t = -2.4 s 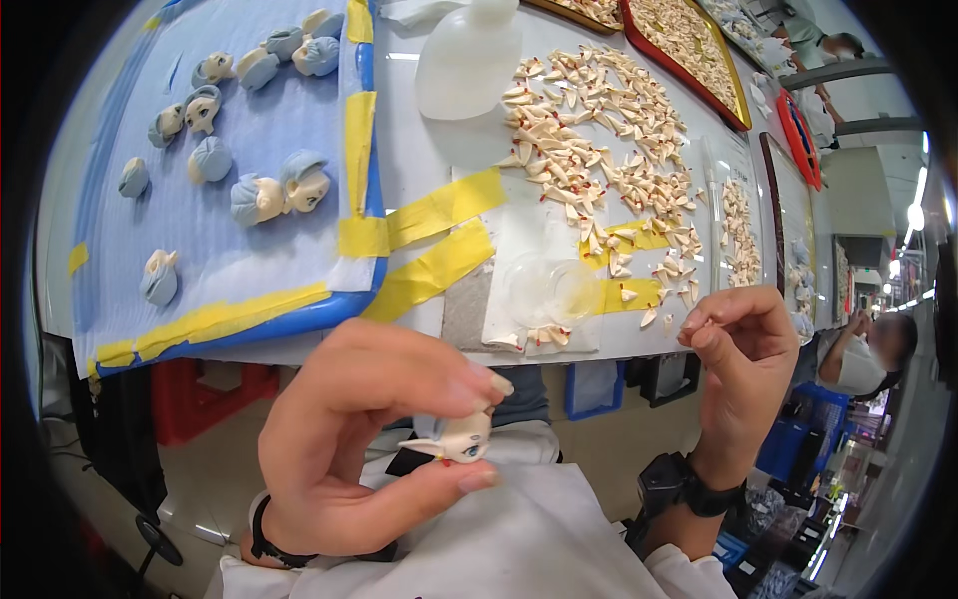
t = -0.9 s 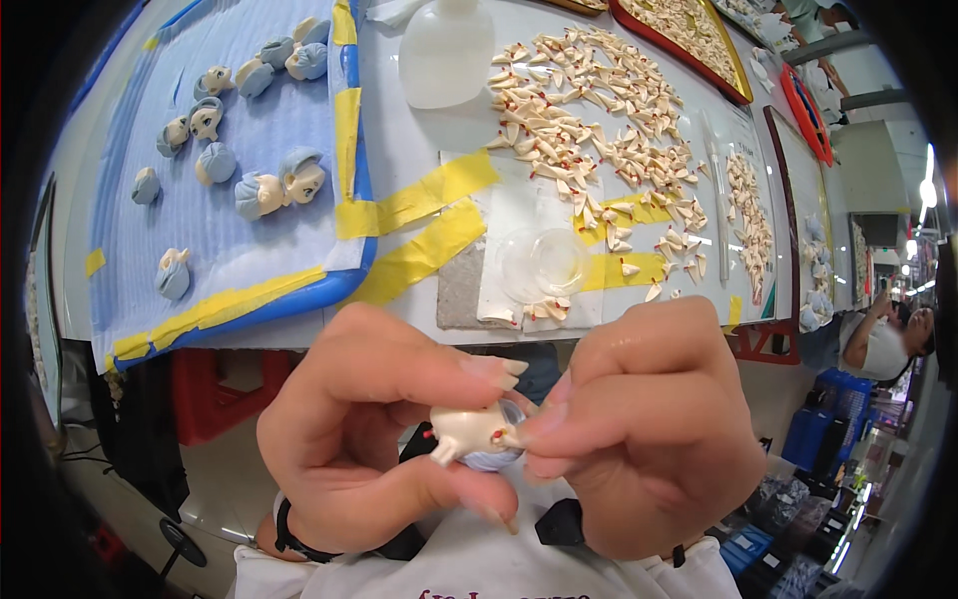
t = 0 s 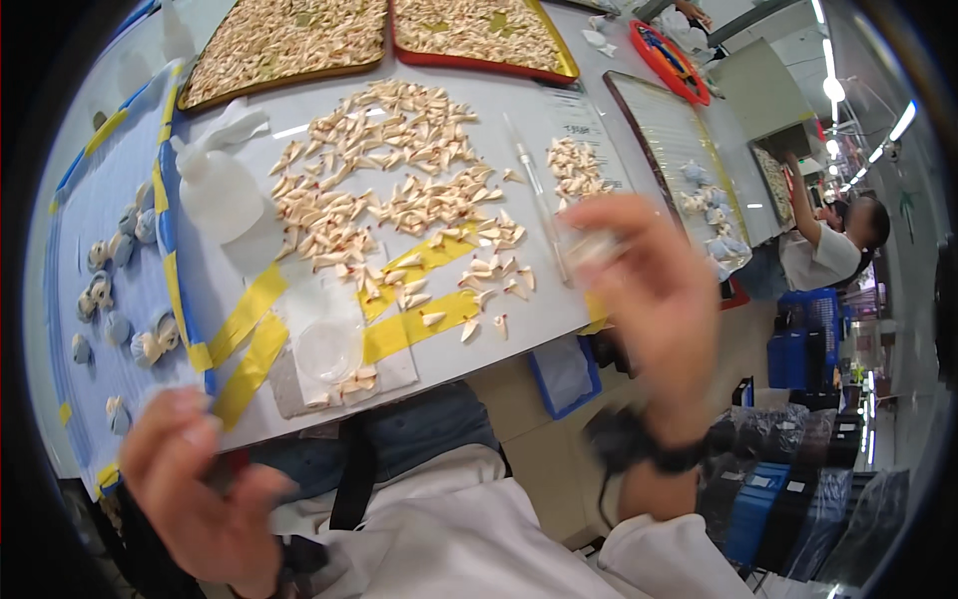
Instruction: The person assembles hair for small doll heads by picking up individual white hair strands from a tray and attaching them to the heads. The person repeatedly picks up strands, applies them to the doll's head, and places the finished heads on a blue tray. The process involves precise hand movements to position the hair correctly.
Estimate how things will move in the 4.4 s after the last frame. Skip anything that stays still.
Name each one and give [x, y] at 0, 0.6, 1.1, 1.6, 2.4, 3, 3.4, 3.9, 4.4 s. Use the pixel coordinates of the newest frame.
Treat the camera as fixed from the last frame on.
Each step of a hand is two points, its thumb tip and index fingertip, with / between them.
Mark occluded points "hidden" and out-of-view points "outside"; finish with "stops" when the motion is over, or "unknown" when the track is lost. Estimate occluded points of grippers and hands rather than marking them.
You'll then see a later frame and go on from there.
blue-haired doll head: [594, 252] [721, 220] hidden hidden hidden hidden hidden hidden hidden
blue-haired doll head: [165, 332] [165, 332] [140, 351] [174, 426] [281, 460] [273, 470] [278, 470] [303, 474] [343, 496]
cream pointed ear with red stud: hidden hidden [615, 207] [637, 181] [554, 265] [362, 341] [368, 332] [369, 449] [361, 503]
left hand: [269, 484]/[191, 422] [169, 368]/[173, 299] [140, 380]/[128, 340] [186, 449]/[151, 394] [305, 494]/[283, 427] [313, 516]/[276, 441] [324, 517]/[269, 436] [346, 513]/[293, 441] [379, 513]/[333, 453]
right hand: [589, 269]/[576, 215] [722, 229]/[718, 203] [631, 213]/[628, 201] [662, 176]/[654, 174] [566, 284]/[568, 261] [394, 330]/[370, 309] [399, 322]/[372, 295] [376, 454]/[371, 438] [375, 486]/[370, 489]

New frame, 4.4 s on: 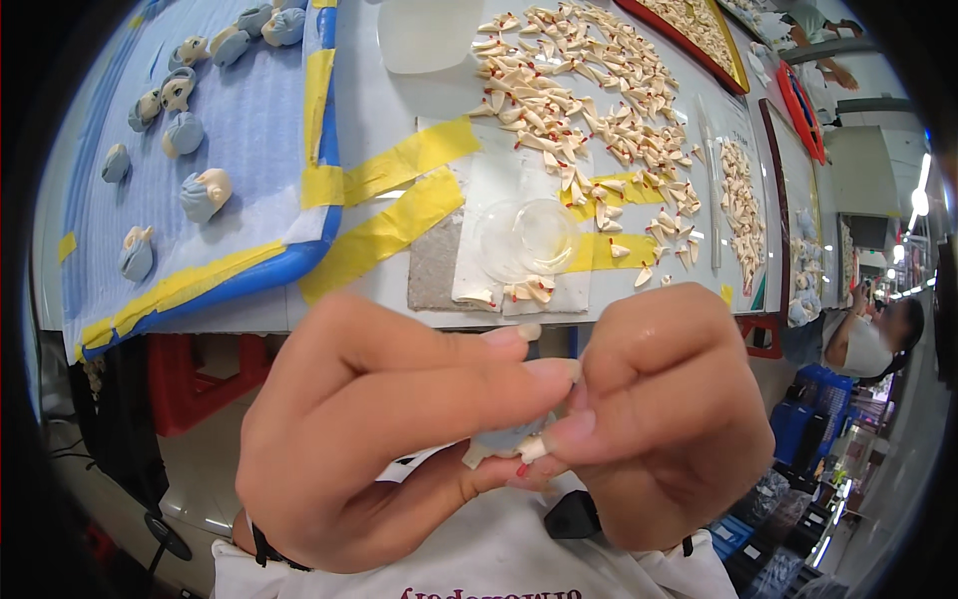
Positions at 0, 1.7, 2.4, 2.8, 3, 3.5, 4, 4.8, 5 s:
blue-haired doll head: [506, 437] [414, 381] [431, 403] [428, 384] [426, 411] [416, 413] [422, 397] [487, 417] [480, 415]
cream pointed ear with red stud: [531, 451] [418, 403] [405, 410] [392, 407] [385, 405] hidden hidden hidden [439, 428]
cream pointed ear with red stud: hidden [702, 153] [726, 270] [698, 338] [709, 303] [585, 240] [580, 253] [519, 418] [514, 415]
left hand: [519, 464]/[517, 373] [446, 439]/[396, 336] [462, 456]/[438, 370] [454, 482]/[431, 415] [460, 490]/[436, 382] [447, 458]/[418, 381] [455, 452]/[418, 362] [513, 498]/[462, 360] [516, 483]/[453, 363]
right hand: [537, 427]/[585, 433] [718, 154]/[718, 143] [745, 265]/[754, 255] [731, 323]/[733, 305] [708, 297]/[733, 275] [601, 260]/[605, 240] [619, 261]/[617, 239] [538, 406]/[560, 410] [516, 438]/[558, 396]

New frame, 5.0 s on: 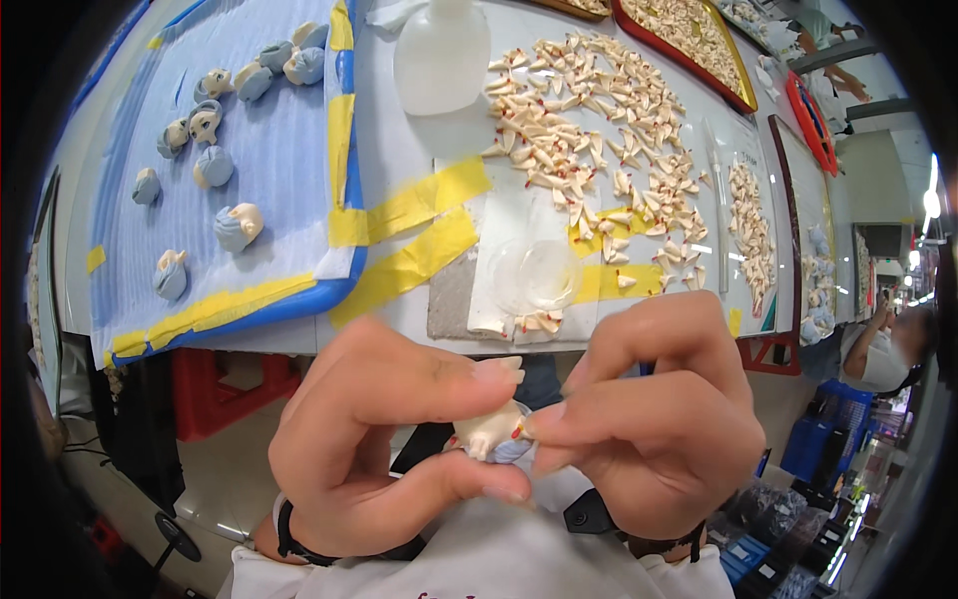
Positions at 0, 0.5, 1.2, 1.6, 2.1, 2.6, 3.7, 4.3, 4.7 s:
blue-haired doll head: [494, 430] [811, 271] hidden hidden hidden hidden hidden hidden hidden
blue-haired doll head: [171, 274] [191, 265] [211, 256] [194, 221] [378, 362] [429, 407] [498, 437] [426, 388] [439, 377]
cream pointed ear with red stud: hidden hidden [739, 240] [771, 223] [749, 277] [560, 292] [523, 451] [459, 404] [473, 404]
left hand: [524, 491]/[471, 383] [243, 330]/[185, 239] [187, 268]/[191, 245] [182, 244]/[177, 210] [372, 457]/[328, 307] [464, 491]/[419, 365] [518, 493]/[484, 398] [463, 456]/[412, 351] [475, 442]/[436, 358]
right hand: [526, 451]/[562, 414] [801, 280]/[803, 255] [760, 250]/[756, 227] [780, 230]/[783, 223] [750, 285]/[761, 262] [609, 272]/[604, 251] [532, 423]/[558, 442] [698, 199]/[702, 155] [669, 191]/[663, 169]

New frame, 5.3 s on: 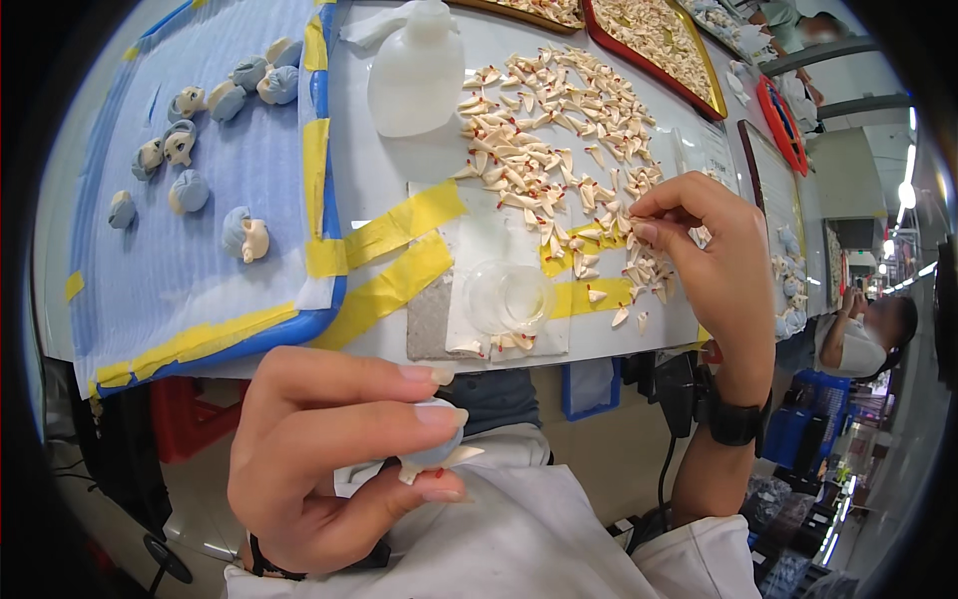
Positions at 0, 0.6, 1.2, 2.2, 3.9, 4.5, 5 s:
blue-haired doll head: [431, 437] [423, 441] [396, 438] [422, 441] [797, 276] hidden hidden
blue-haired doll head: [245, 235] [245, 235] [245, 235] [245, 235] [248, 240] [249, 324] [395, 419]
cream pointed ear with red stud: [463, 455] [447, 458] [380, 447] [380, 436] hidden hidden hidden
cream pointed ear with red stud: [629, 225] [677, 222] [598, 266] [595, 381] hidden hidden hidden
cream pointed ear with red stud: hidden hidden hidden hidden hidden [752, 229] [752, 289]
left hand: [459, 486]/[416, 415] [451, 503]/[400, 407] [459, 520]/[394, 407] [465, 512]/[414, 396] [210, 287]/[242, 243] [255, 369]/[212, 309] [419, 480]/[366, 363]
right hand: [657, 228]/[655, 209] [696, 224]/[696, 209] [634, 256]/[643, 242] [579, 348]/[602, 345] [795, 283]/[801, 264] [760, 240]/[761, 231] [757, 295]/[757, 278]

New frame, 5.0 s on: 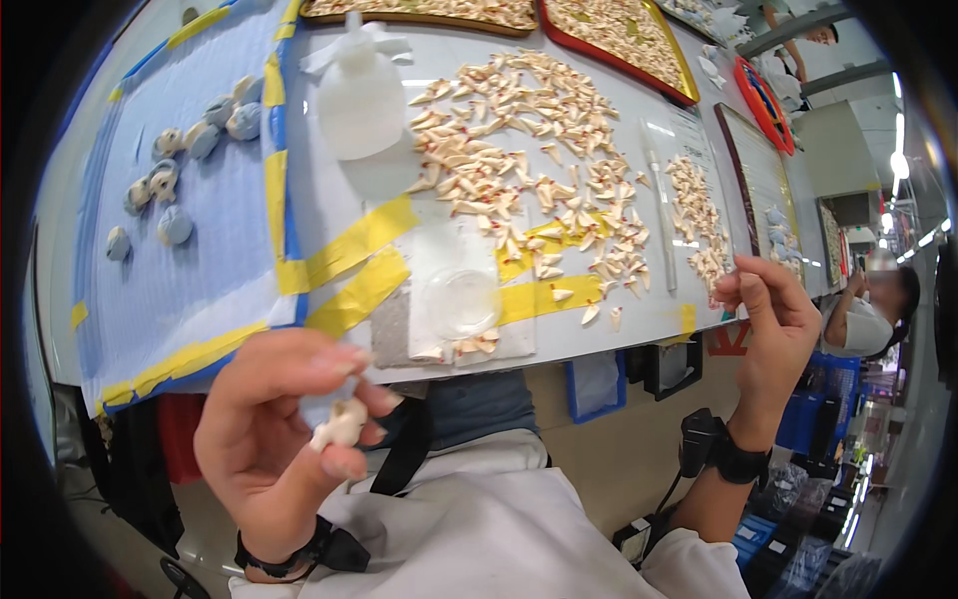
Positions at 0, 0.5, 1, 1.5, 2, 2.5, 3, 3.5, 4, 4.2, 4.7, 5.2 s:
blue-haired doll head: [335, 415] [334, 428] [360, 441] [385, 448] [414, 462] [354, 427] [352, 424] [371, 426] [385, 445] [391, 453] [407, 472] [409, 471]
cream pointed ear with red stud: [733, 273] [658, 252] [497, 315] [438, 488] [440, 470] [385, 436] [384, 435] hidden hidden hidden hidden [375, 471]
cream pointed ear with red stud: hidden hidden hidden hidden hidden [580, 224] [642, 185] [648, 278] [513, 299] [494, 308] [580, 367] [481, 472]
left hand: [374, 476]/[325, 369] [403, 504]/[345, 388] [407, 482]/[370, 405] [424, 501]/[381, 409] [426, 470]/[402, 421] [394, 460]/[353, 389] [394, 461]/[353, 388] [427, 497]/[388, 456] [411, 500]/[403, 494] [437, 549]/[449, 496] [424, 539]/[418, 454] [455, 531]/[382, 414]
right hand: [740, 279]/[739, 261] [665, 257]/[675, 235] [546, 286]/[526, 271] [455, 464]/[465, 460] [477, 415]/[488, 431] [607, 227]/[598, 204] [657, 200]/[656, 182] [651, 289]/[661, 255] [546, 296]/[531, 294] [533, 303]/[520, 299] [561, 383]/[603, 355] [473, 478]/[505, 471]

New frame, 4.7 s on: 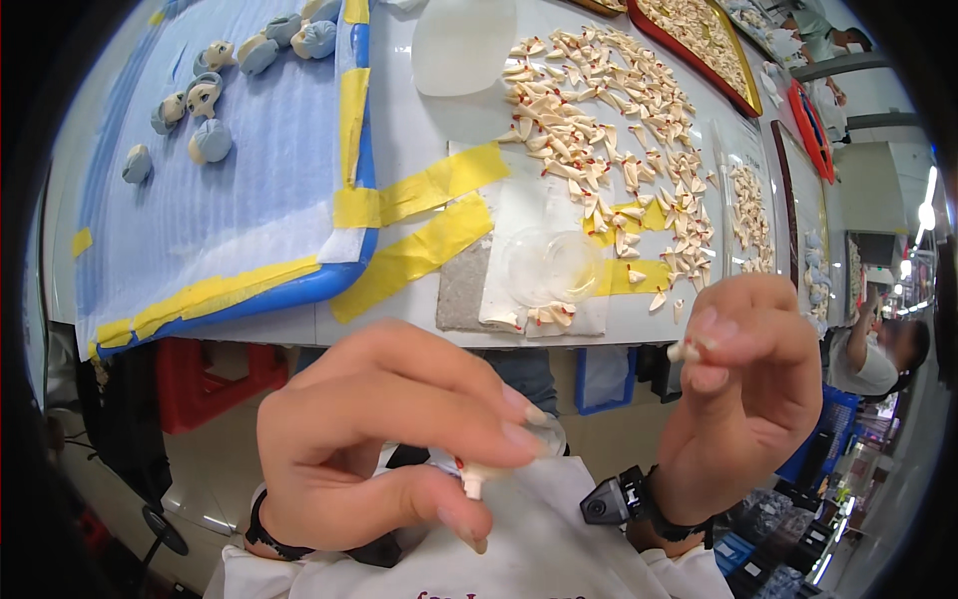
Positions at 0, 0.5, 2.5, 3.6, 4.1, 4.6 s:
blue-haired doll head: [486, 457] [507, 455] [503, 455] [489, 460] [658, 365] [816, 272]
cream pointed ear with red stud: [684, 352] [566, 460] [544, 468] [511, 476] hidden hidden
left hand: [491, 535]/[494, 435] [547, 529]/[465, 385] [502, 461]/[493, 451] [498, 475]/[456, 488] [469, 444]/[439, 452] [72, 215]/[75, 173]
right hand: [669, 366]/[704, 343] [548, 465]/[603, 459] [575, 430]/[586, 443] [545, 432]/[558, 444] [651, 412]/[651, 326] [810, 300]/[813, 280]

